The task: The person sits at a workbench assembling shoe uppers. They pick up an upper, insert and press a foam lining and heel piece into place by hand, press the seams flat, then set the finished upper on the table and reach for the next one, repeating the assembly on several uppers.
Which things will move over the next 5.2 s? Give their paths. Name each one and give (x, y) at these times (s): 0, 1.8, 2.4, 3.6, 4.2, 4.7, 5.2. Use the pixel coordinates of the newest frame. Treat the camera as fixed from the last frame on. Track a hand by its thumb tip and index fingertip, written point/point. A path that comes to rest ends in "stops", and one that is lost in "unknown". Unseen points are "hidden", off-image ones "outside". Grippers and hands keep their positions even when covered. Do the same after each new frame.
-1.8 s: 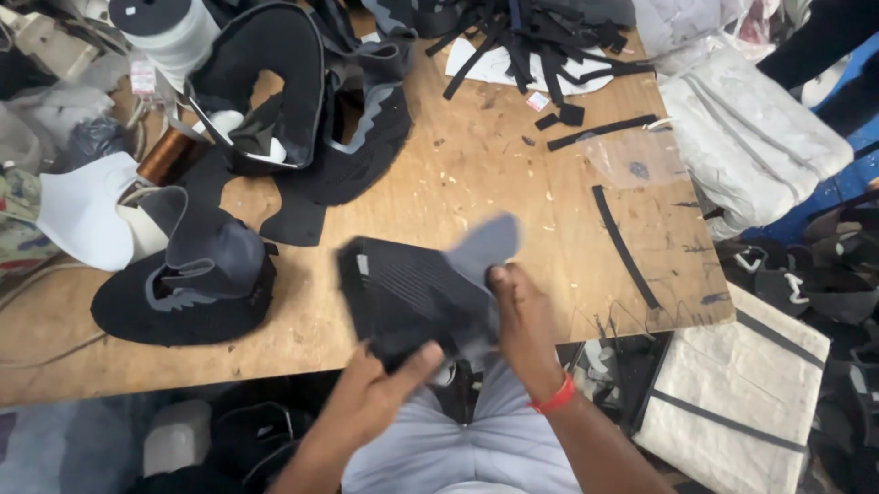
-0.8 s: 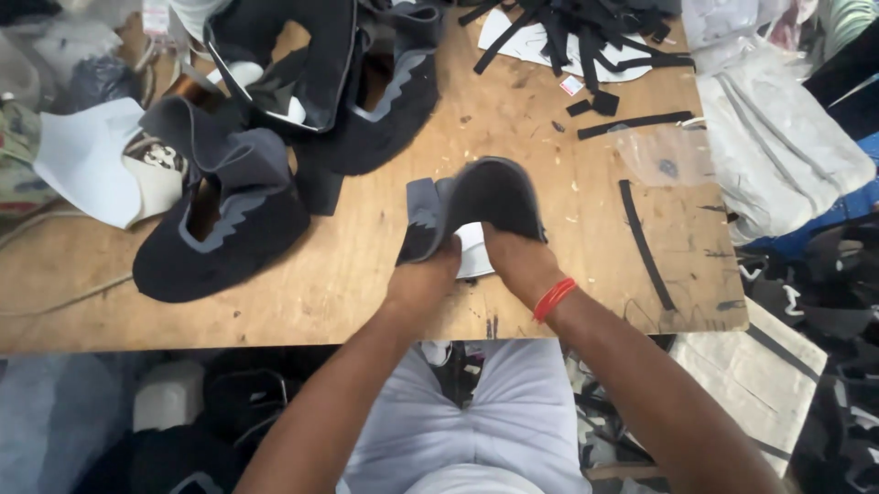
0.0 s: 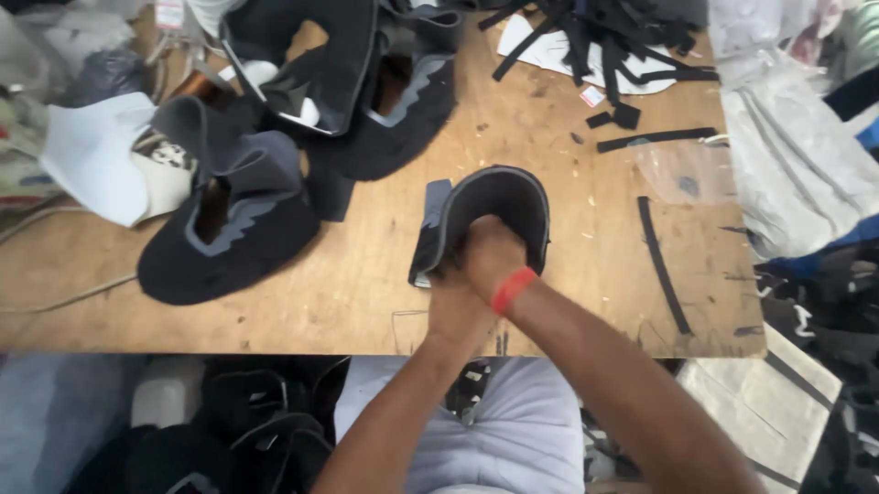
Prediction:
black and grey shoe upper: (481, 220) (521, 246) (497, 274) (511, 272) (525, 272) (433, 267) (428, 270)
left hand: (498, 280)/(484, 244) (487, 270)/(493, 260) (475, 310)/(485, 288) (480, 340)/(493, 315) (505, 324)/(518, 306) (447, 277)/(453, 254) (443, 284)/(455, 254)
right hand: (469, 239)/(472, 241) (517, 292)/(507, 276) (507, 293)/(495, 267) (526, 287)/(524, 283) (489, 310)/(484, 281) (479, 280)/(475, 258) (485, 299)/(464, 278)

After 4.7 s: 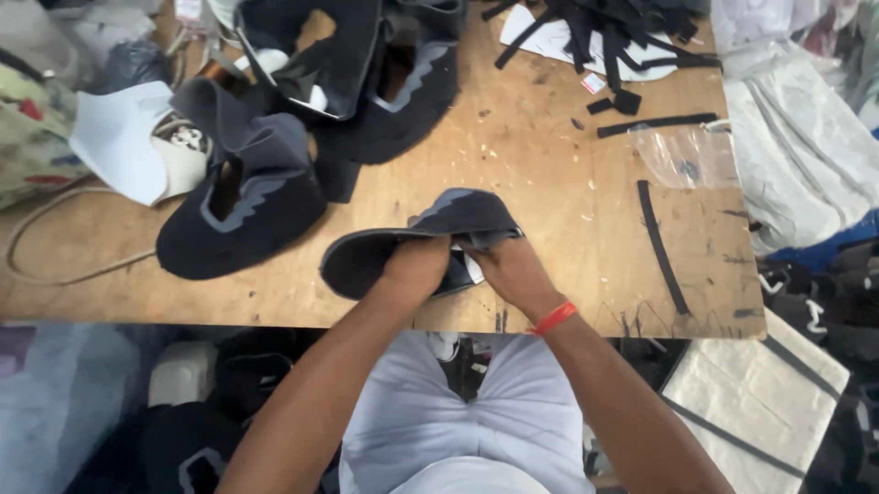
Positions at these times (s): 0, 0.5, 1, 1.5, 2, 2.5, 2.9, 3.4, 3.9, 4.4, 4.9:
black and grey shoe upper: (426, 240) (421, 243) (429, 239) (429, 228) (433, 253) (445, 245) (394, 274) (461, 225) (492, 226) stops
left hand: (441, 250)/(447, 228) (436, 257)/(448, 227) (460, 230)/(463, 216) (448, 231)/(461, 212) (432, 279)/(444, 242) (454, 292)/(453, 254) (456, 304)/(456, 271) (449, 273)/(441, 244) (440, 244)/(438, 233) (439, 262)/(442, 243) (441, 270)/(448, 247)
right hand: (469, 249)/(465, 228) (476, 269)/(456, 249) (469, 261)/(466, 251) (468, 257)/(469, 247) (440, 305)/(458, 268) (434, 275)/(427, 242) (435, 242)/(418, 212) (461, 273)/(437, 252) (466, 245)/(457, 209) (472, 225)/(467, 208) (481, 230)/(469, 214)

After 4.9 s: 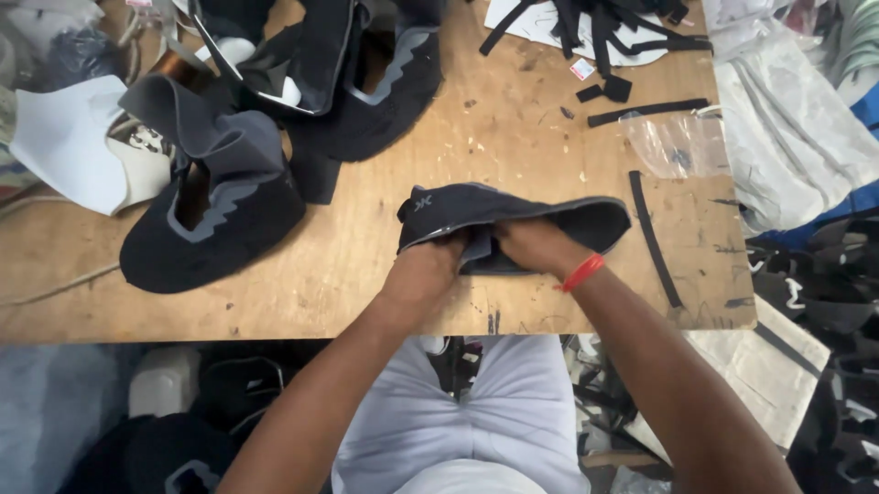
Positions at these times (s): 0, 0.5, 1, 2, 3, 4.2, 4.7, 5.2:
black and grey shoe upper: (501, 222) (494, 220) (485, 218) (275, 447) hidden hidden hidden hidden
black and grey shoe upper: (211, 192) (211, 192) (211, 192) (211, 192) (416, 389) (453, 193) (474, 200) (485, 203)
left hand: (454, 270)/(460, 246) (478, 293)/(461, 240) (493, 309)/(476, 243) (303, 270)/(298, 263) (400, 212)/(390, 138) (446, 242)/(457, 206) (456, 240)/(460, 235) (472, 257)/(469, 243)
right hand: (492, 227)/(480, 210) (502, 239)/(486, 217) (498, 273)/(482, 257) (452, 355)/(421, 345) (507, 312)/(491, 275) (492, 218)/(475, 197) (488, 227)/(485, 216) (494, 222)/(503, 225)

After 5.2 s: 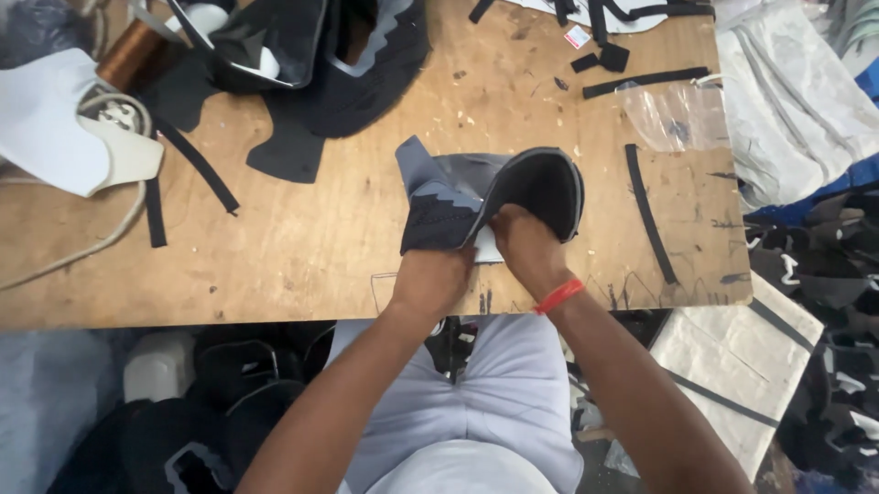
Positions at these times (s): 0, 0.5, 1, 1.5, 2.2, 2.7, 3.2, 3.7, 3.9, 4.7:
black and grey shoe upper: (492, 203) (489, 167) (474, 194) (476, 205) (453, 173) (461, 211) (460, 203) (477, 223) (486, 222) (503, 217)
left hand: (469, 257)/(467, 242) (491, 248)/(479, 215) (481, 248)/(476, 227) (477, 237)/(479, 209) (437, 201)/(440, 181) (455, 274)/(455, 238) (441, 247)/(453, 209) (453, 267)/(461, 235) (481, 260)/(479, 220) (479, 319)/(482, 308)
right hand: (492, 222)/(501, 224) (480, 198)/(488, 193) (478, 220)/(478, 226) (483, 224)/(476, 212) (490, 252)/(468, 225) (489, 243)/(471, 209) (488, 250)/(473, 212) (492, 263)/(480, 223) (490, 262)/(477, 217) (460, 249)/(457, 215)

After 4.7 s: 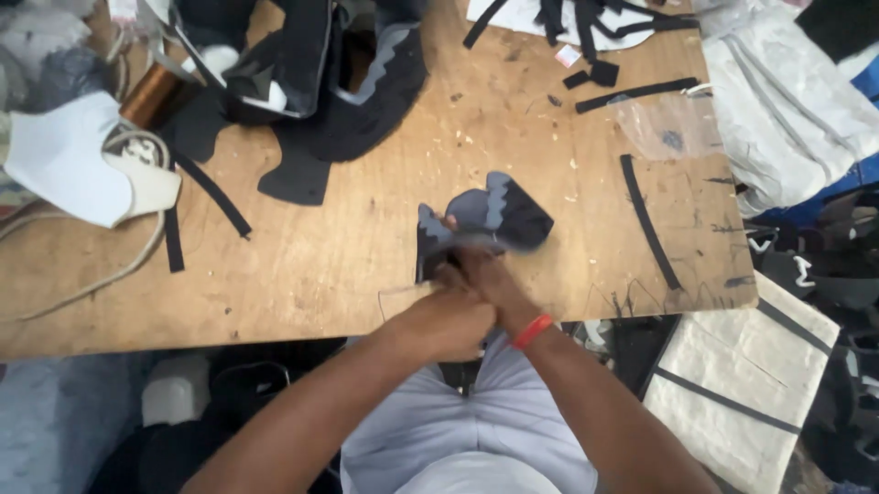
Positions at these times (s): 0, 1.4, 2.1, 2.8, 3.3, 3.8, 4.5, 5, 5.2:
black and grey shoe upper: (481, 226) (388, 260) (398, 239) (406, 255) (409, 252) (395, 268) (443, 255) (440, 250) (447, 244)
left hand: (471, 326)/(474, 315) (405, 272)/(408, 233) (424, 238)/(426, 230) (429, 259)/(430, 241) (410, 272)/(403, 237) (422, 328)/(420, 298) (431, 284)/(411, 265) (392, 274)/(386, 245) (399, 265)/(394, 242)
right hand: (446, 261)/(440, 229) (437, 272)/(428, 256) (446, 265)/(440, 255) (445, 291)/(444, 272) (419, 318)/(422, 266) (406, 310)/(389, 278) (411, 343)/(403, 333) (434, 263)/(412, 245) (421, 266)/(413, 226)

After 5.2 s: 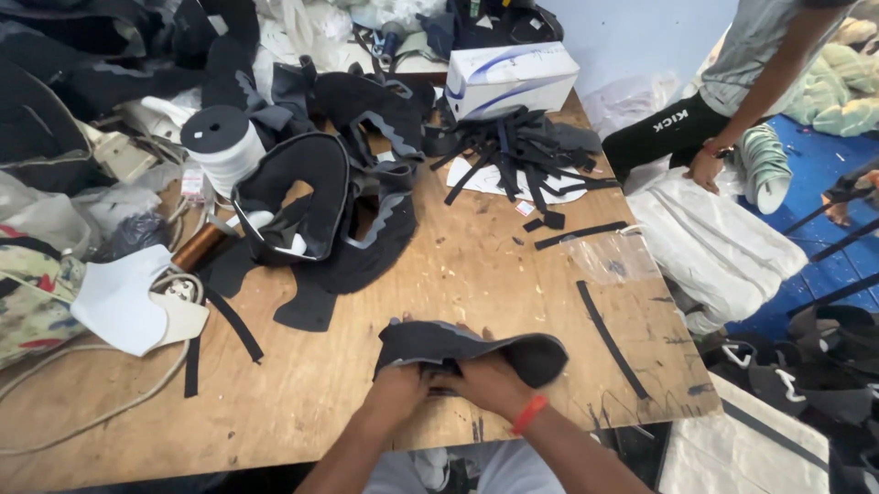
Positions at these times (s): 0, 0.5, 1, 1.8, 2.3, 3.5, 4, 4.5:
black and grey shoe upper: (294, 198) (294, 198) (294, 198) (294, 198) (294, 198) (294, 198) (250, 202) (483, 454)
left hand: (427, 374)/(424, 355) (425, 377)/(422, 366) (429, 376)/(428, 362) (460, 416)/(443, 368) (472, 424)/(457, 369) (256, 219)/(223, 190) (233, 251)/(215, 243) (389, 406)/(394, 378)
right hand: (444, 371)/(438, 337) (448, 358)/(440, 337) (452, 347)/(440, 332) (476, 368)/(465, 350) (473, 399)/(458, 390) (473, 407)/(464, 396) (461, 401)/(473, 384) (524, 422)/(507, 381)

